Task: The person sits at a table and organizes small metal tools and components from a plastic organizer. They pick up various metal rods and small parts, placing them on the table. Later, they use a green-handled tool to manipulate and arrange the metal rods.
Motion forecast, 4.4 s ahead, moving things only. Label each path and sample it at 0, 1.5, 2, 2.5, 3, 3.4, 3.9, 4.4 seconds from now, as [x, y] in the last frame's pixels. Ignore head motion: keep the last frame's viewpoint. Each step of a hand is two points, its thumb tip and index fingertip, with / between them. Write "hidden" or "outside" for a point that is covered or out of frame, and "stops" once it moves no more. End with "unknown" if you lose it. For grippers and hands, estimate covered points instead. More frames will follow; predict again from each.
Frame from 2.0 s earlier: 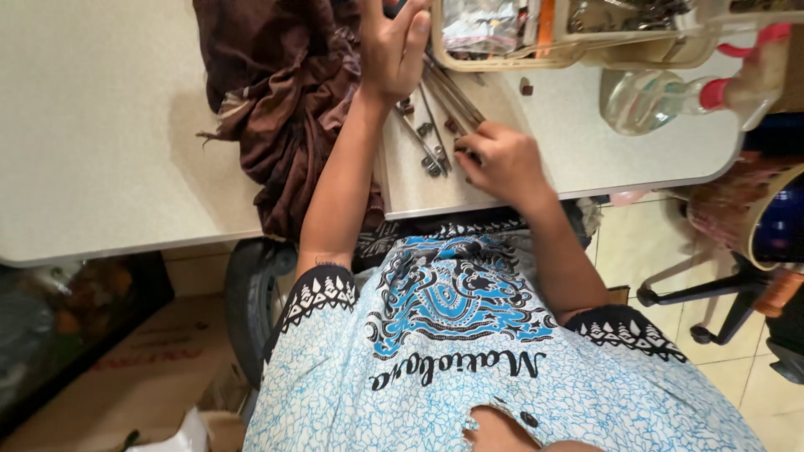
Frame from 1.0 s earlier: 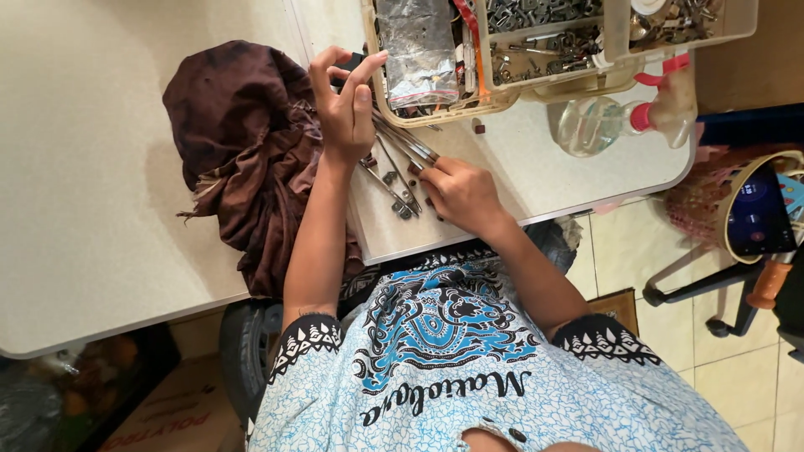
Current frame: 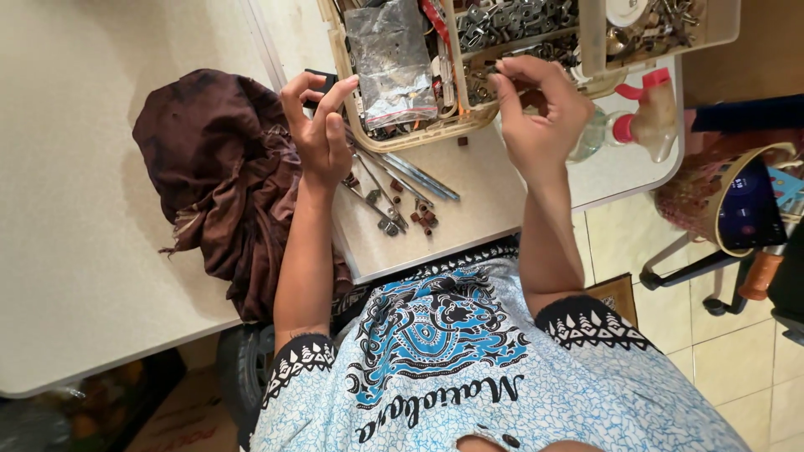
small metal clip: [495, 69] [491, 90] hidden hidden hidden hidden hidden hidden
right hand: [497, 77]/[508, 64] [501, 82]/[512, 77] [426, 177]/[423, 174] [371, 207]/[367, 195] [376, 205]/[369, 195] [384, 207]/[375, 193] [383, 206]/[381, 199] [381, 201]/[379, 189]

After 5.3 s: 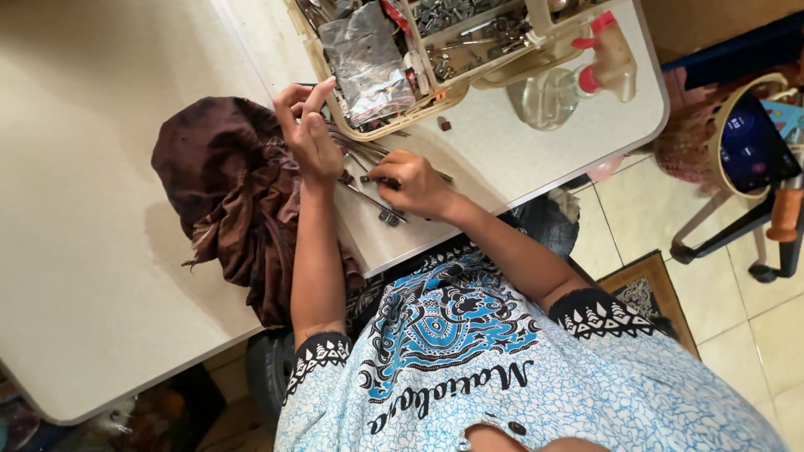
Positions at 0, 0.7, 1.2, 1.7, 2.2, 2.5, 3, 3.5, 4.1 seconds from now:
small metal clip: [376, 180] [382, 177] [409, 162] [412, 156] [422, 142] [449, 114] [482, 38] [465, 57] [448, 46]
right hand: [381, 187]/[371, 174] [388, 182]/[382, 173] [416, 163]/[411, 159] [417, 160]/[415, 153] [428, 148]/[427, 141] [453, 119]/[449, 112] [490, 45]/[487, 39] [484, 53]/[478, 58] [457, 44]/[470, 34]

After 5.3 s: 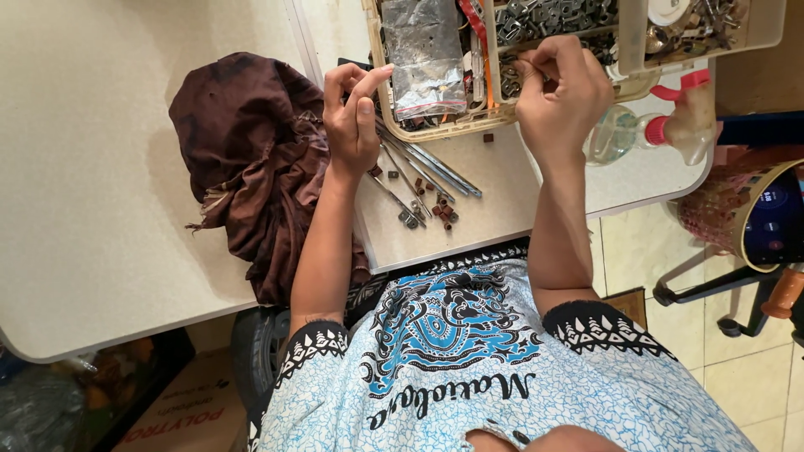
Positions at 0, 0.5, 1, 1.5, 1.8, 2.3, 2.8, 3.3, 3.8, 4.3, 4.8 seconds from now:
small metal clip: [393, 175] [393, 175] [393, 175] [393, 175] [393, 175] [392, 178] [391, 180] [390, 183] [412, 176] [459, 154] [505, 130]
right hand: [525, 55]/[539, 57] [523, 63]/[536, 61] [524, 63]/[544, 59] [492, 152]/[495, 148] [444, 182]/[442, 175] [390, 189]/[390, 172] [395, 184]/[397, 182] [392, 194]/[394, 191] [412, 184]/[412, 176] [458, 158]/[462, 142] [506, 136]/[510, 127]

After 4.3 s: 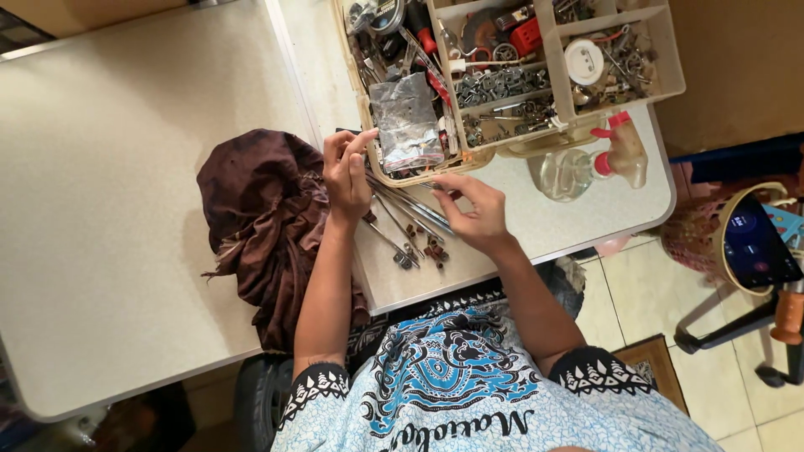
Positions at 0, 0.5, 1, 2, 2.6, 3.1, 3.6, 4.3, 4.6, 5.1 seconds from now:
small metal clip: [435, 186] [469, 163] [494, 149] [499, 135] [494, 139] [500, 130] hidden hidden hidden hidden
small metal clip: [400, 257] [400, 257] [400, 257] [400, 257] [400, 257] [400, 257] [403, 247] [407, 234] [408, 233] [413, 232]
left hand: [354, 149]/[371, 130] [355, 150]/[372, 131] [355, 150]/[372, 131] [357, 153]/[375, 134] [359, 154]/[375, 135] [386, 162]/[384, 163] [417, 254]/[404, 235] [406, 239]/[407, 234] [407, 244]/[406, 247] [410, 247]/[409, 251]
right hand: [436, 191]/[436, 176] [472, 169]/[473, 161] [498, 161]/[497, 152] [508, 136]/[503, 129] [503, 135]/[498, 132] [505, 127]/[504, 128] [500, 125]/[499, 126] [495, 156]/[509, 140] [486, 167]/[507, 151] [483, 180]/[498, 159]

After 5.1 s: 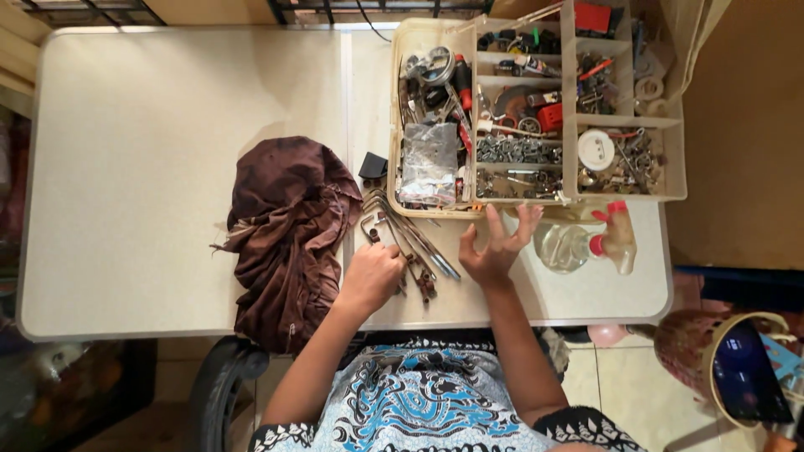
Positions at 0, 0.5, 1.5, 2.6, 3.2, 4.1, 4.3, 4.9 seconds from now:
small metal clip: [401, 256] [402, 256] [475, 170] [457, 182] hidden hidden hidden hidden
left hand: [395, 270]/[393, 274] [396, 273]/[391, 277] [480, 175]/[477, 166] [456, 189]/[459, 181] [374, 293]/[366, 282] [388, 288]/[382, 277] [388, 288]/[382, 277] [391, 291]/[385, 284]

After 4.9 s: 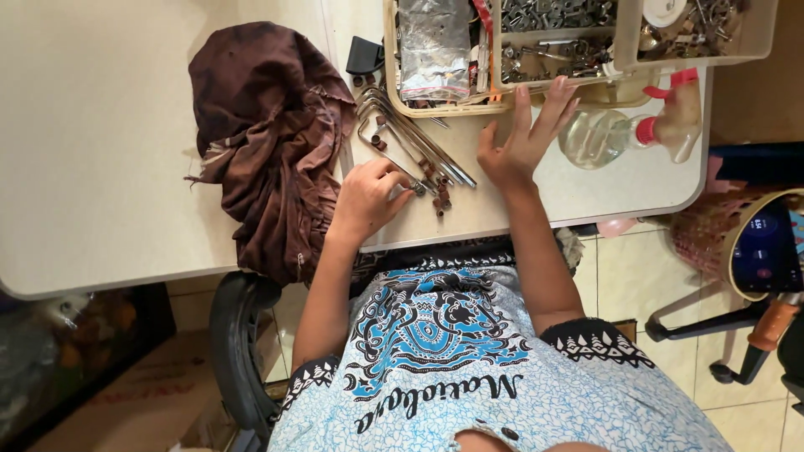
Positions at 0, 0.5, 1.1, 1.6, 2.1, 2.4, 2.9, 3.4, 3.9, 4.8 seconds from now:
small metal clip: [413, 187] [413, 187] [405, 171] [447, 105] [490, 72] [487, 75] [489, 79] [492, 78] hidden hidden
left hand: [409, 193]/[402, 186] [409, 194]/[404, 186] [405, 172]/[398, 164] [448, 104]/[444, 96] [496, 69]/[498, 57] [493, 66]/[498, 55] [494, 68]/[495, 55] [498, 71]/[494, 61] [493, 85]/[498, 34] [420, 203]/[410, 191]
right hand: [501, 120]/[524, 86] [501, 122]/[525, 89] [498, 123]/[524, 89] [476, 130]/[513, 91] [481, 124]/[514, 92] [485, 122]/[511, 92] [490, 123]/[510, 91] [489, 123]/[508, 93] [491, 123]/[511, 94] [495, 118]/[521, 87]

